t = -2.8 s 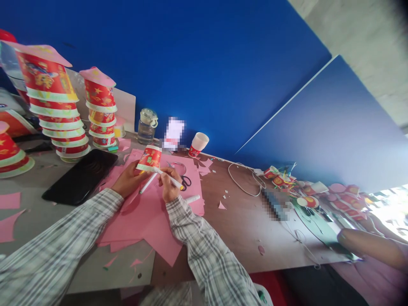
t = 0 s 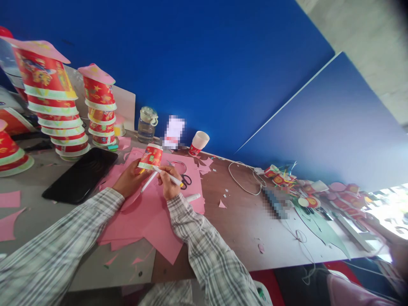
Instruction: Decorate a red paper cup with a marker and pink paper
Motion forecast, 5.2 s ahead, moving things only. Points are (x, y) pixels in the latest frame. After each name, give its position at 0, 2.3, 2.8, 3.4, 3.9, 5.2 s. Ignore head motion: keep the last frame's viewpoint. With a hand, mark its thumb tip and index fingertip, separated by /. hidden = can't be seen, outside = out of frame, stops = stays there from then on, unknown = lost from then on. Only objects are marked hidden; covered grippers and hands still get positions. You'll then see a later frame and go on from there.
red paper cup: (151, 157) hidden (144, 152) (144, 152) (142, 151) (149, 154)
white marker with yellow end: (170, 177) hidden hidden hidden hidden (157, 188)
white marker with green end: (149, 181) (149, 181) (149, 181) (144, 188) (139, 188) (167, 170)
right hand: (163, 171)/(160, 169) (147, 179)/(157, 170) (149, 186)/(142, 178) (145, 187)/(139, 182) (146, 184)/(142, 182) (161, 172)/(160, 162)

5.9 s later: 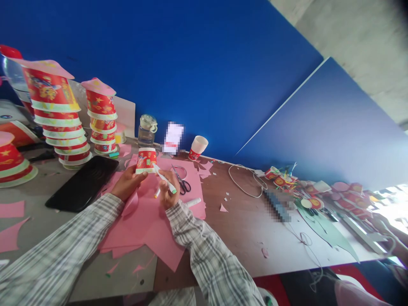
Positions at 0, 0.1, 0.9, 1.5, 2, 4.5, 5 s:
white marker with yellow end: (157, 193) (157, 193) (157, 193) (157, 193) (157, 193) (157, 193) (155, 183)
white marker with green end: (166, 181) (167, 182) (166, 182) (167, 182) (167, 182) (144, 184) (144, 184)
right hand: (163, 179)/(159, 171) (161, 179)/(158, 174) (159, 179)/(156, 174) (161, 179)/(158, 175) (160, 178)/(157, 174) (160, 189)/(156, 186) (160, 183)/(159, 179)

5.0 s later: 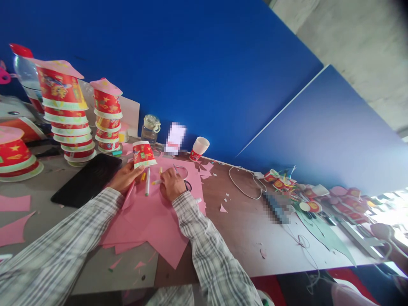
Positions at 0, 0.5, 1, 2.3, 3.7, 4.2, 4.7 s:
red paper cup: hidden (148, 156) (149, 157) (150, 158) hidden (151, 158) (155, 163)
white marker with yellow end: (159, 181) (172, 171) (167, 182) (166, 184) (167, 185) (171, 175) (170, 175)
right hand: (163, 181)/(161, 178) (169, 176)/(166, 171) (161, 180)/(158, 175) (160, 180)/(157, 181) (162, 180)/(159, 179) (165, 176)/(166, 167) (164, 177)/(165, 167)

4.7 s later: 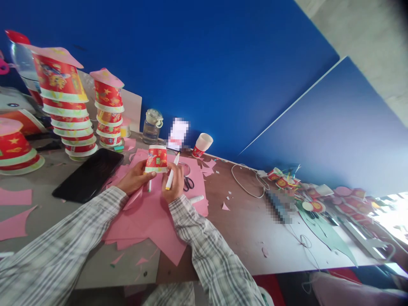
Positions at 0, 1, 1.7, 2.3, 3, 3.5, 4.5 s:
white marker with yellow end: (173, 172) (174, 178) stops
right hand: (166, 173)/(167, 164) (169, 174)/(166, 166) (166, 173)/(164, 168) (167, 174)/(163, 170) stops

